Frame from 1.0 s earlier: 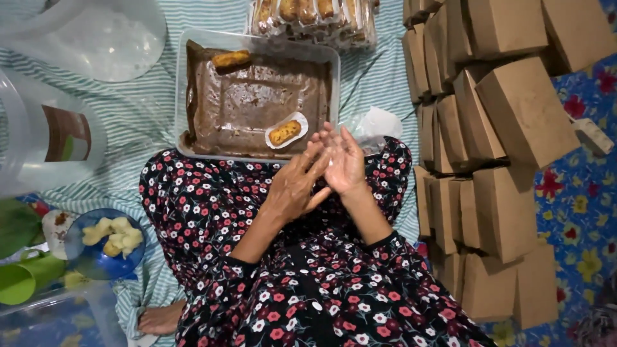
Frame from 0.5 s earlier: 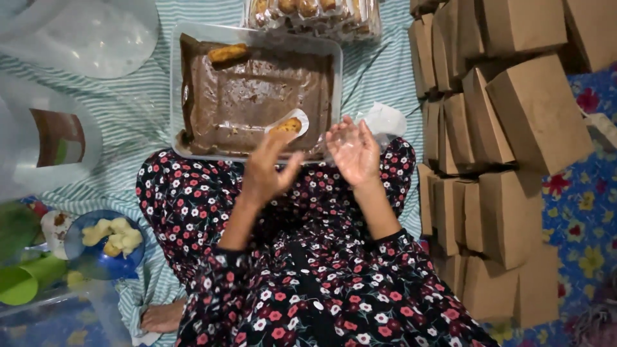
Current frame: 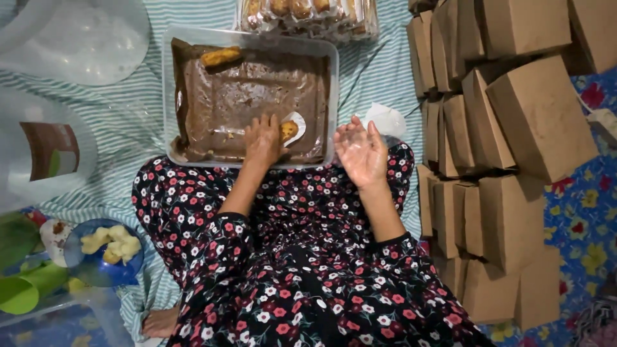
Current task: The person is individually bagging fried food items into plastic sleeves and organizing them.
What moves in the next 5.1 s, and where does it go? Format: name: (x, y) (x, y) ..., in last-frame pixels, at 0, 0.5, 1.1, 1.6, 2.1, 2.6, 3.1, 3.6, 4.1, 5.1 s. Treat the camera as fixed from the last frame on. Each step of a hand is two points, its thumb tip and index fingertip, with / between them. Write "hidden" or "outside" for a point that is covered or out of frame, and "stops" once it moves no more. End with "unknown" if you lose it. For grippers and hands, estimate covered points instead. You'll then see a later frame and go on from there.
golden fried snack in white paper liner: (284, 131) (286, 130) (306, 194) (319, 204) (329, 194) (333, 180) (334, 174) (336, 177) (339, 185) (340, 172)
clear plastic sleeve: (356, 152) (359, 154) (358, 155) (357, 167) (361, 157) (367, 133) (373, 131) (376, 133) (378, 139) (374, 128)
left hand: (284, 152)/(273, 118) (282, 141)/(274, 128) (298, 200)/(296, 176) (311, 205)/(308, 184) (326, 191)/(319, 172) (334, 181)/(323, 170) (336, 171)/(326, 162) (342, 172)/(333, 163) (331, 191)/(324, 178) (332, 183)/(321, 173)
right hand: (373, 121)/(355, 117) (377, 123)/(360, 117) (382, 125)/(360, 111) (376, 142)/(355, 123) (383, 144)/(353, 121) (366, 143)/(343, 119) (348, 149)/(328, 134) (355, 141)/(347, 117) (364, 138)/(349, 117) (348, 155)/(351, 107)

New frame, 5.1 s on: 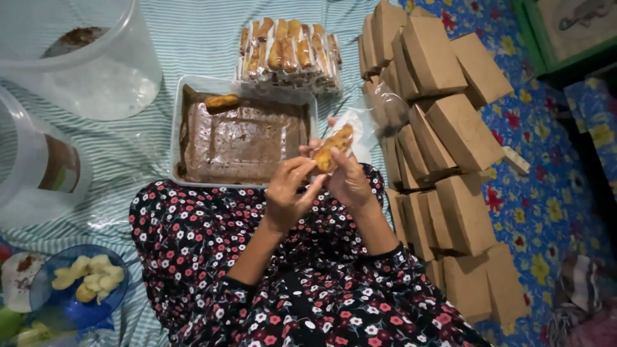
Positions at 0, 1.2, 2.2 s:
left hand: (322, 175)/(315, 164) (317, 165)/(317, 160) (323, 163)/(318, 149)
right hand: (335, 147)/(332, 119) (323, 146)/(322, 135) (318, 154)/(325, 124)

